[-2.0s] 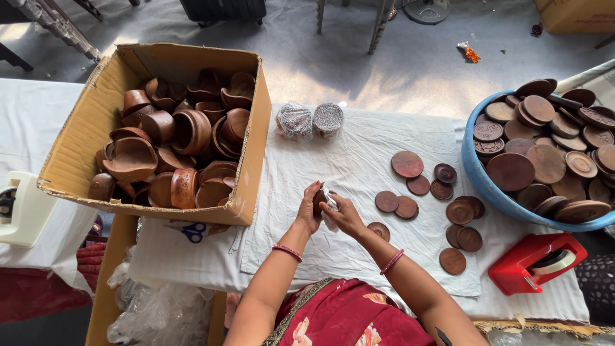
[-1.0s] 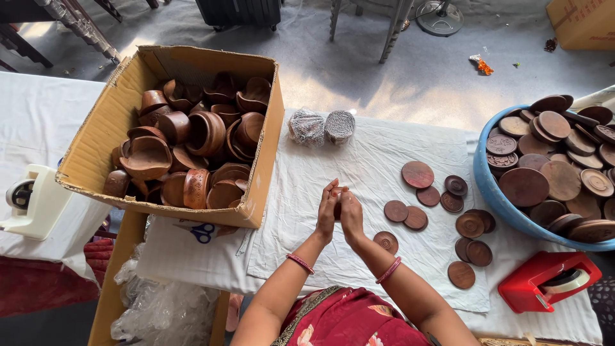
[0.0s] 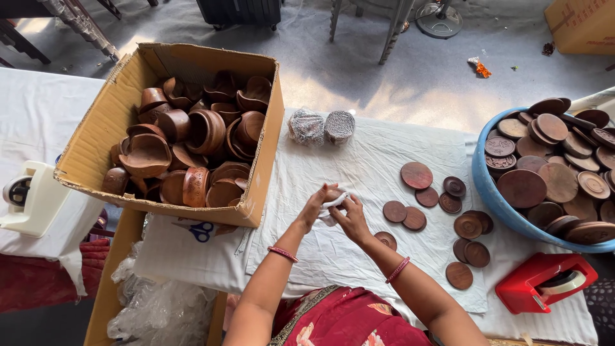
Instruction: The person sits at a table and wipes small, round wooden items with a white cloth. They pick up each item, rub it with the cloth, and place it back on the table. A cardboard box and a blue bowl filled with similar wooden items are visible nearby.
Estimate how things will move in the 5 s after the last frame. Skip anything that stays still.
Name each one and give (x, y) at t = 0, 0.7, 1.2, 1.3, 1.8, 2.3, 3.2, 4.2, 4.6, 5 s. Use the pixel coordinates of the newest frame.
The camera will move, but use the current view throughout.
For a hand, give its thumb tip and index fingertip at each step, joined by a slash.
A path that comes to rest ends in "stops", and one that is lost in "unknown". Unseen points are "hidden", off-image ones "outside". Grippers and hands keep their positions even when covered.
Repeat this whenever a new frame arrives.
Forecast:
small wooden cup-shaped coaster holder: (332, 202) (336, 204) (334, 203) (330, 204) (331, 200) (337, 204) (336, 202) (340, 219) (336, 201) (341, 200)
white wiping cloth: (332, 208) (338, 218) (343, 201) (339, 203) (348, 190) (349, 204) (348, 199) (346, 221) (354, 221) (334, 206)
left hand: (324, 185)/(339, 185) (331, 200)/(341, 185) (334, 198)/(339, 178) (324, 190)/(338, 175) (320, 184)/(335, 177) (334, 194)/(338, 182) (333, 201)/(336, 181) (335, 197)/(345, 196) (335, 193)/(331, 181) (329, 188)/(341, 187)
right hand: (331, 209)/(331, 205) (346, 209)/(342, 201) (337, 200)/(336, 192) (341, 210)/(339, 196) (336, 208)/(330, 202) (342, 209)/(339, 200) (346, 209)/(340, 193) (342, 204)/(340, 189) (359, 208)/(360, 206) (330, 210)/(331, 201)

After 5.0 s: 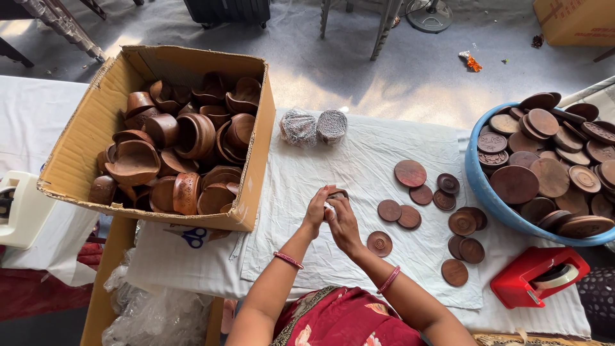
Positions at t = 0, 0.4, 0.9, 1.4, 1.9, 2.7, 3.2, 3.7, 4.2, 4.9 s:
small wooden cup-shaped coaster holder: (336, 200) (330, 204) (324, 205) (322, 204) (310, 205) stops
white wiping cloth: (330, 206) (335, 220) (335, 214) (351, 201) (339, 205) (353, 210) (348, 218) (347, 220) (340, 222) (320, 217)
left hand: (325, 188)/(336, 187) (324, 189)/(330, 187) (307, 184)/(332, 190) (311, 191)/(321, 193) (298, 193)/(298, 195) (343, 211)/(358, 220) (355, 228)/(344, 232) (315, 187)/(314, 185) (314, 182)/(314, 177) (321, 172)/(332, 156)
right hand: (325, 210)/(327, 201) (323, 226)/(328, 207) (335, 202)/(333, 208) (388, 218)/(391, 200) (353, 221)/(349, 218) (363, 215)/(361, 206) (352, 225)/(353, 217) (350, 233)/(347, 221) (349, 223)/(344, 213) (325, 226)/(322, 208)

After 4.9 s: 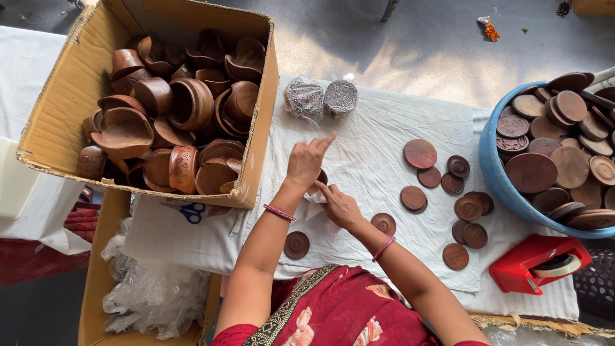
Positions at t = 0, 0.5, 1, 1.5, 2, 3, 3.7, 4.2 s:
white wiping cloth: (316, 196) (390, 203) (353, 191) (335, 172) (333, 183) (347, 168) (347, 183) (334, 181)
small round dark wooden coaster: (296, 245) (297, 245) (317, 206) hidden hidden hidden (343, 194) (330, 192)
left hand: (319, 150)/(333, 132) (300, 245)/(303, 205) (316, 211)/(313, 199) (308, 153)/(340, 150) (321, 153)/(331, 145) (343, 171)/(357, 162) (332, 175)/(337, 163) (307, 165)/(333, 157)
right hand: (321, 205)/(319, 186) (388, 193)/(388, 190) (358, 184)/(352, 181) (337, 186)/(333, 176) (330, 195)/(329, 189) (345, 179)/(344, 159) (353, 182)/(351, 181) (337, 193)/(335, 184)

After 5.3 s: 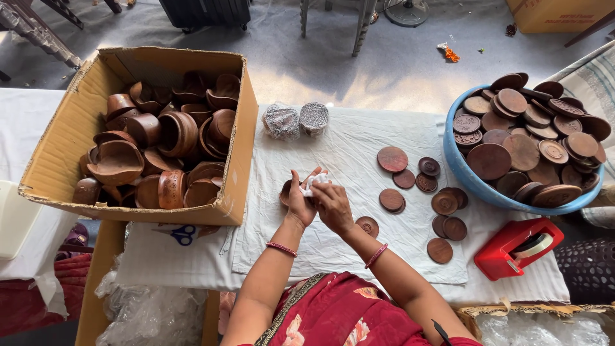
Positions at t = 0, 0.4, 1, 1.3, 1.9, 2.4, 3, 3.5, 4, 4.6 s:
white wiping cloth: (315, 184) (318, 187) (326, 197) (321, 202) (326, 196) (398, 191) (344, 207) (328, 214) (334, 200) (332, 206)
small round dark wooden coaster: hidden hidden (315, 196) (316, 195) (322, 209) (320, 212) (313, 206) (313, 206) hidden hidden
small round brown wooden coaster: (391, 199) (391, 199) (391, 199) (391, 199) (391, 199) (363, 205) (332, 212) (327, 209) (323, 207) (321, 208)
left hand: (291, 171)/(320, 168) (297, 171)/(324, 170) (295, 176)/(320, 175) (292, 176)/(322, 175) (303, 184)/(329, 185) (324, 209)/(323, 201) (313, 192)/(339, 197) (305, 198)/(334, 198) (313, 191)/(333, 189) (312, 193)/(329, 192)
right hand: (316, 199)/(313, 188) (317, 203)/(313, 194) (329, 209)/(324, 199) (326, 215)/(318, 205) (329, 210)/(324, 198) (387, 200)/(391, 187) (344, 206)/(341, 198) (335, 232)/(324, 220) (335, 214)/(327, 198) (329, 217)/(321, 203)

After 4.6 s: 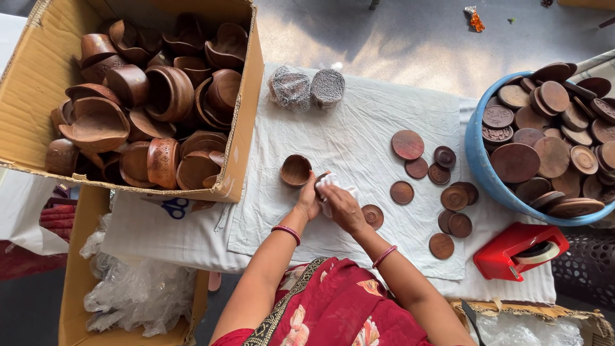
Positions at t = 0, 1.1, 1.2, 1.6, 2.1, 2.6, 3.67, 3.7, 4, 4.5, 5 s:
white wiping cloth: (333, 190) (334, 185) (338, 188) (335, 189) (338, 190) (335, 194) (342, 186) (343, 188) (343, 193) (346, 196) (349, 190)
right hand: (328, 201)/(322, 186) (328, 195)/(322, 181) (332, 197)/(330, 183) (334, 192)/(330, 180) (335, 194)/(330, 185) (334, 197)/(331, 186) (333, 196)/(326, 184) (335, 197)/(329, 184) (323, 206)/(316, 196) (337, 201)/(333, 195) (336, 203)/(332, 200)

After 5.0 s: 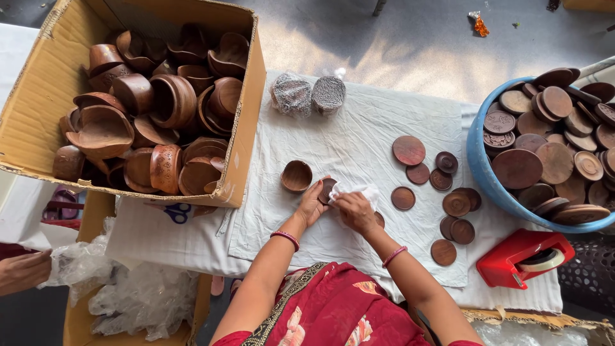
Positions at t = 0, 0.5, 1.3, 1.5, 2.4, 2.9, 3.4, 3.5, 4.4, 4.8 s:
white wiping cloth: (352, 193) (352, 193) (338, 184) (357, 193) (345, 189) (346, 184) (333, 178) (342, 184) (338, 179) (328, 190)
left hand: (319, 180)/(331, 176) (316, 178)/(331, 177) (316, 176)/(331, 181) (320, 177)/(337, 181) (314, 175)/(330, 175) (313, 170)/(335, 168) (305, 171)/(334, 170) (304, 170)/(335, 171) (314, 174)/(339, 173) (301, 170)/(329, 168)
right hand: (339, 206)/(335, 203) (340, 208)/(336, 202) (329, 203)/(322, 196) (344, 204)/(341, 197) (337, 195)/(333, 181) (330, 206)/(329, 185) (333, 194)/(329, 186) (327, 199)/(324, 194) (341, 194)/(335, 177) (320, 208)/(315, 195)

